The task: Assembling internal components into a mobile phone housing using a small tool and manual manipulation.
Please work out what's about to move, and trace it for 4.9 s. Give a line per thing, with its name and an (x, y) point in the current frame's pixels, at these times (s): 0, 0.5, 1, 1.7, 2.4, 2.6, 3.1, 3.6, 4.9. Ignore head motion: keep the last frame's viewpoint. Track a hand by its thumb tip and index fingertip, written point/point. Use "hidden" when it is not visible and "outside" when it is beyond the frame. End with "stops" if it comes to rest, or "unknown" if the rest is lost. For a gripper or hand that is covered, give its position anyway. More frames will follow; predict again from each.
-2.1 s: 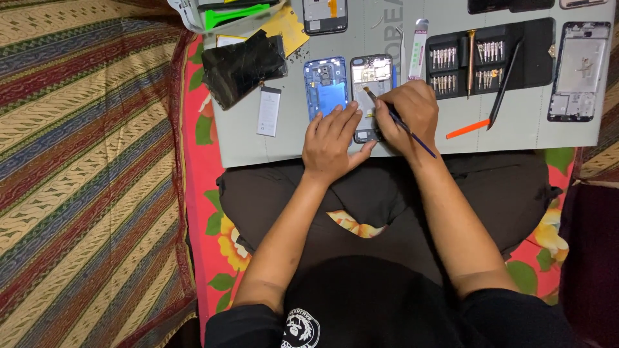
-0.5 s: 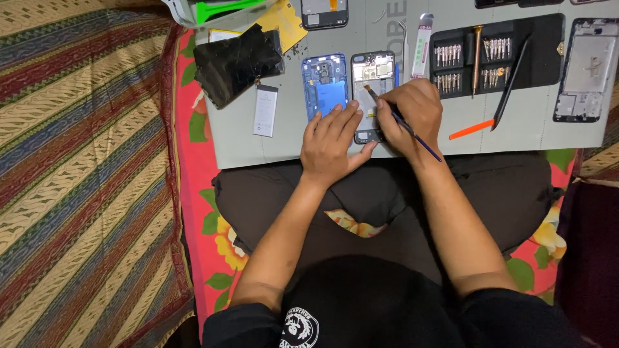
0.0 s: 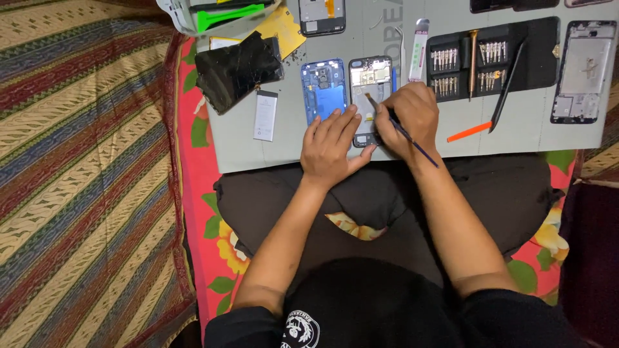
thin paintbrush with dark blue handle: (401, 130) (405, 131) (405, 129) (403, 129) (395, 117) (391, 105) (381, 26) hidden (495, 52)
blue phone back housing: (324, 97) (324, 97) (324, 97) (324, 97) (324, 97) (324, 97) (324, 97) (324, 97) (307, 117)
left hand: (376, 142)/(360, 114) (376, 140)/(361, 112) (376, 138)/(362, 110) (376, 137)/(361, 110) (375, 131)/(362, 107) (374, 116)/(363, 94) (351, 52)/(359, 21) (345, 73)/(342, 59) (347, 144)/(346, 118)
right hand: (380, 99)/(382, 110) (381, 99)/(384, 110) (380, 98)/(383, 107) (380, 98)/(385, 109) (375, 91)/(378, 88) (375, 79)/(377, 80) (375, 33)/(381, 22) (366, 49)/(367, 42) (479, 82)/(488, 93)

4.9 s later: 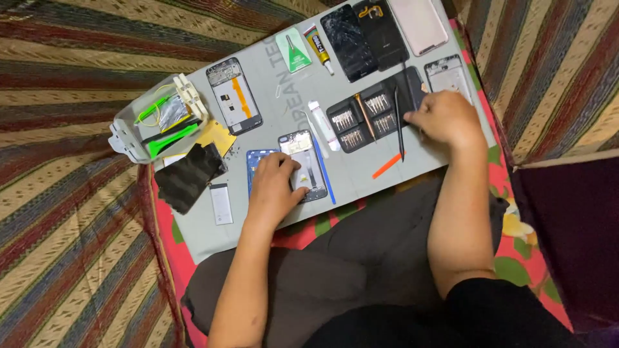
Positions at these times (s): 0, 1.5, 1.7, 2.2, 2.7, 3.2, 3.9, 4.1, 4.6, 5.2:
thin paintbrush with dark blue handle: (410, 95) (442, 88) stops
black tweezers: (399, 125) (358, 129) (349, 131) (343, 129) (343, 129) (344, 130) (343, 128) (341, 130) stops
blue phone back housing: (256, 175) (287, 157) (287, 157) (287, 157) (287, 157) (281, 154) (272, 153) stops
left hand: (303, 192)/(298, 168) (315, 157)/(308, 121) (314, 157)/(308, 121) (313, 156)/(308, 120) (314, 156)/(308, 120) (326, 143)/(309, 109) (330, 135)/(313, 104) (326, 138)/(311, 107) stops
right hand: (411, 119)/(423, 126) (336, 119)/(338, 119) (331, 119)/(330, 119) (325, 120)/(323, 118) (325, 118)/(323, 118) (326, 118)/(324, 117) (324, 117)/(325, 114) (323, 119)/(321, 116) stops

